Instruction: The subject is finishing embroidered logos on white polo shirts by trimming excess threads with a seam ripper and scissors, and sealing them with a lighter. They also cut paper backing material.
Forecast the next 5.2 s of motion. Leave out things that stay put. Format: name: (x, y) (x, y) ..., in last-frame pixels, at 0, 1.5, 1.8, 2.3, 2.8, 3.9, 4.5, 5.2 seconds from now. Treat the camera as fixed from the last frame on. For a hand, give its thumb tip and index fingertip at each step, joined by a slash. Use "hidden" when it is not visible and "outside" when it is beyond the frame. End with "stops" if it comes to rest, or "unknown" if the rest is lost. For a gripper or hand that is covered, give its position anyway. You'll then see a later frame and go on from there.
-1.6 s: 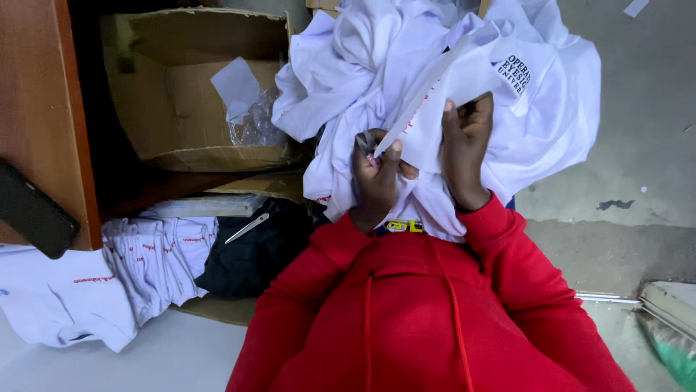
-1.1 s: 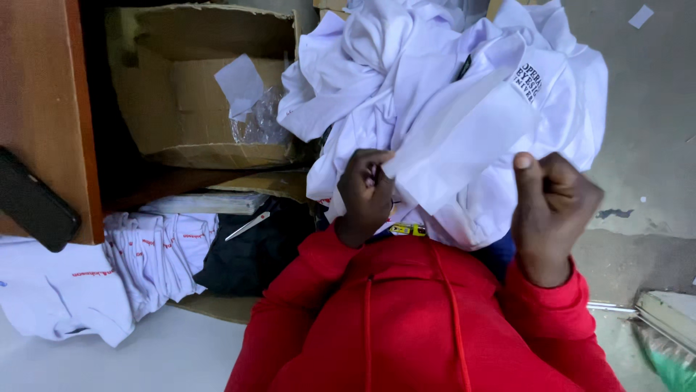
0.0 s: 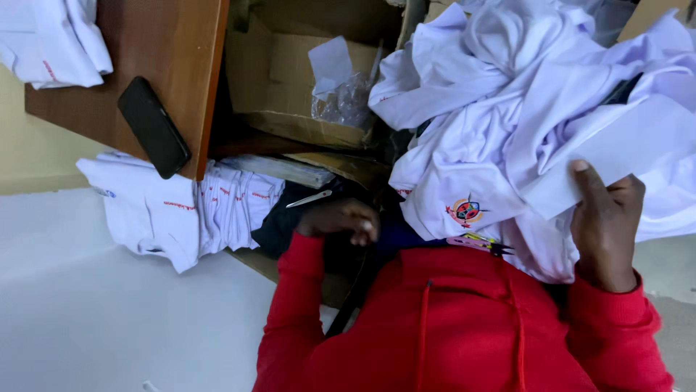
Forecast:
white embroidered polo shirt: (533, 131) (580, 123) (580, 123) (580, 123) (555, 127) (573, 115) (565, 115) (586, 114)
large black and red scissors: hidden (554, 223) (621, 207) (551, 185) (453, 216) (493, 208) (510, 198) (480, 147)
white paper backing strip: (609, 158) hidden (661, 159) (661, 159) (598, 164) (583, 214) (562, 211) (581, 262)
left hand: (370, 229)/(374, 239) (424, 186)/(457, 168) (486, 215)/(476, 192) (517, 211)/(512, 189) (443, 249)/(436, 233) (473, 245)/(457, 228) (487, 234)/(471, 224) (480, 192)/(465, 180)
right hand: (574, 161)/(598, 198) (521, 251)/(522, 153) (576, 186)/(561, 160) (568, 210)/(554, 167) (546, 184)/(546, 190) (524, 216)/(535, 260) (497, 229)/(502, 248) (590, 228)/(574, 217)

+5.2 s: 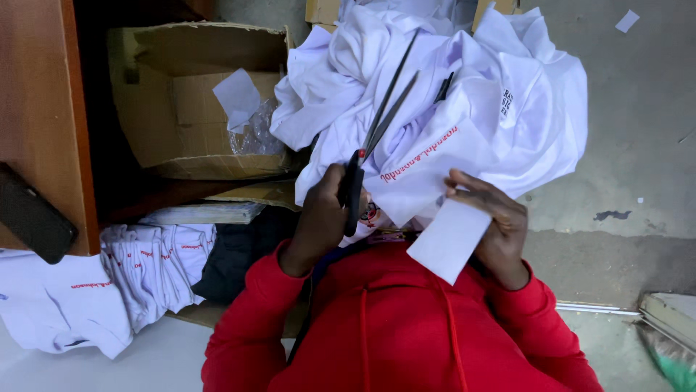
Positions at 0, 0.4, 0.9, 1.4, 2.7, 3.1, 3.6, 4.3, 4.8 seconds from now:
white embroidered polo shirt: (430, 109) (427, 117) (428, 120) (424, 128) (426, 118) (425, 120) (416, 118) stops
large black and red scissors: (361, 155) (335, 165) (302, 109) (338, 154) (385, 228) (378, 230) (390, 213) (371, 213) (373, 220)
white paper backing strip: (449, 240) (477, 238) (498, 187) (525, 119) (440, 209) (446, 205) (434, 217) (418, 232) (422, 224)
white paper backing piece: hidden hidden hidden (434, 117) (464, 101) (475, 109) (443, 132) (451, 135) (432, 166)
left hand: (372, 195)/(360, 187) (381, 198)/(368, 188) (328, 173)/(313, 169) (369, 219)/(380, 193) (381, 257)/(371, 252) (367, 264)/(361, 256) (381, 250)/(375, 235) (346, 244)/(336, 230) (362, 258)/(354, 251)
right hand: (461, 205)/(449, 198) (488, 204)/(499, 219) (448, 168)/(430, 149) (499, 85)/(516, 114) (474, 148)/(463, 168) (489, 156)/(475, 178) (438, 179)/(431, 196) (427, 220)/(426, 208) (387, 225)/(386, 226)

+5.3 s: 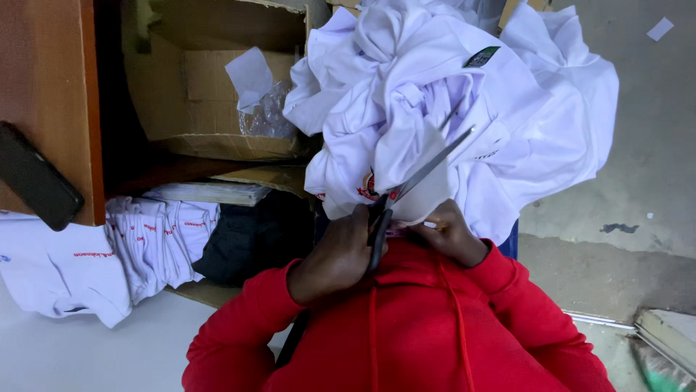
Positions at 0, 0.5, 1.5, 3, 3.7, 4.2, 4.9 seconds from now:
white embroidered polo shirt: (448, 109) (452, 108) (449, 120) (456, 119) (465, 114) (471, 114) (475, 111)
large black and red scissors: (393, 196) (386, 190) (322, 163) (342, 139) (368, 158) (407, 153) (404, 214)
white paper backing strip: (430, 224) (462, 234) (521, 257) hidden hidden hidden hidden
white paper backing piece: (424, 180) (418, 201) (478, 252) hidden hidden hidden hidden
ragged white paper backing: hidden hidden hidden (459, 165) (482, 162) (472, 168) (493, 151)
left hand: (385, 234)/(372, 230) (352, 226)/(338, 192) (340, 198)/(319, 185) (381, 186)/(371, 189) (426, 227)/(430, 192) (431, 201)/(427, 168) (404, 252)/(397, 240)
right hand: (400, 222)/(397, 222) (470, 209)/(457, 183) (527, 218)/(537, 213) (486, 146)/(502, 129) (409, 234)/(460, 194) (455, 194)/(456, 203) (494, 158)/(478, 173)

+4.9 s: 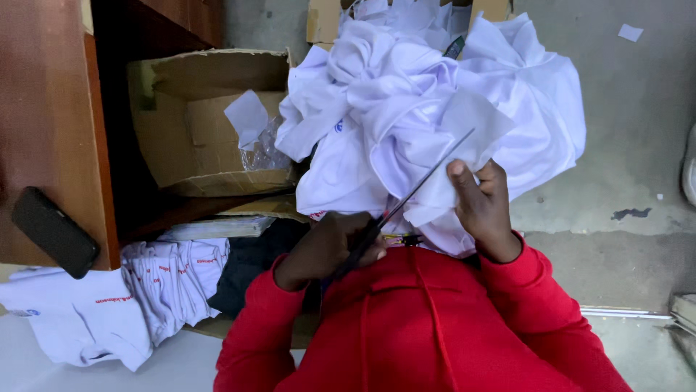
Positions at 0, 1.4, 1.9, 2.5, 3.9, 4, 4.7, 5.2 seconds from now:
white embroidered polo shirt: (430, 120) (404, 118) (409, 121) (406, 121) (403, 121) (406, 121) (404, 122) (410, 121)
large black and red scissors: (382, 221) (387, 224) (394, 222) (391, 221) (396, 213) (400, 216) (391, 217) (380, 221)
ragged white paper backing: (457, 152) (451, 176) (449, 184) (446, 182) (446, 182) (447, 183) (438, 189) (443, 205)
left hand: (385, 256)/(379, 246) (377, 258)/(372, 253) (384, 252)/(374, 247) (386, 256)/(381, 240) (391, 246)/(386, 236) (391, 248)/(386, 240) (385, 247)/(380, 243) (337, 243)/(331, 235)
right hand: (458, 159)/(448, 175) (425, 201)/(437, 233) (416, 212)/(437, 239) (423, 209)/(412, 203) (420, 198)/(417, 204) (419, 197)/(418, 201) (414, 204)/(418, 221) (519, 181)/(442, 167)

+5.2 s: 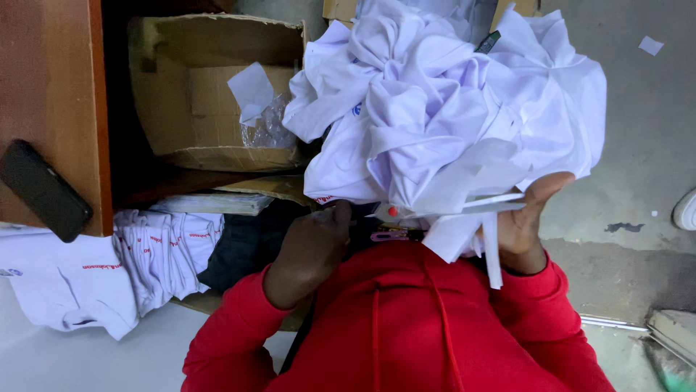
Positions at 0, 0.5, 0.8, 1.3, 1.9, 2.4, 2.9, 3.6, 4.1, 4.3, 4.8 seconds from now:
large black and red scissors: (393, 211) (350, 225) (297, 232) (303, 227) (313, 215) (320, 187) (335, 174) (342, 204) (281, 178) (330, 109) (349, 145)
ragged white paper backing: (465, 201) (457, 206) (455, 225) (433, 195) (475, 169) (488, 158) (459, 213) hidden hidden hidden hidden
white paper backing sheet: hidden hidden hidden hidden hidden hidden hidden (395, 115) (389, 107) (416, 127) (438, 187)
left hand: (346, 230)/(341, 221) (308, 247)/(308, 224) (266, 264)/(269, 236) (279, 254)/(277, 231) (304, 244)/(295, 224) (325, 219)/(317, 201) (339, 194)/(328, 169) (330, 248)/(325, 228) (302, 220)/(297, 203) (359, 157)/(351, 138) (384, 184)/(379, 165)
right hand: (551, 184)/(468, 162) (464, 201)/(447, 176) (472, 226)/(450, 228) (436, 174)/(430, 176) (469, 210)/(464, 221) (450, 175)/(523, 131) (469, 206)/(478, 207) (371, 153)/(390, 141) (356, 138)/(384, 131) (371, 161)/(392, 163) (407, 189)/(403, 173)

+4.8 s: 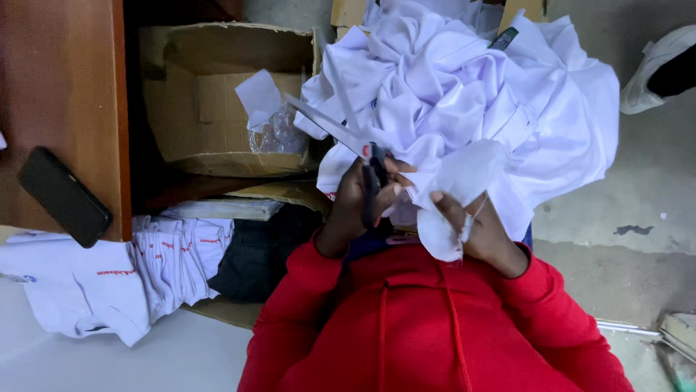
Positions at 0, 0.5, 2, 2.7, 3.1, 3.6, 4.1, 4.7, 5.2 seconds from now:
large black and red scissors: (368, 150) (376, 162) (396, 218) (403, 216) (382, 225) (372, 239) (377, 234) (383, 236) (389, 236)
white paper backing sheet: (457, 191) (489, 169) (461, 193) (445, 210) (460, 217) (513, 215) (448, 224) (447, 234) (441, 246)
left hand: (403, 188)/(397, 170) (403, 199)/(399, 184) (380, 255)/(374, 230) (392, 251)/(383, 231) (351, 247)/(343, 230) (353, 264)/(343, 253) (356, 266)/(354, 255) (366, 268)/(358, 255) (368, 266)/(363, 256)
right hand: (427, 193)/(421, 177) (466, 191)/(461, 180) (439, 201)/(434, 190) (431, 217)/(427, 216) (458, 197)/(426, 206) (512, 209)/(503, 169) (448, 225)/(443, 210) (447, 234)/(442, 225) (438, 247)/(438, 235)

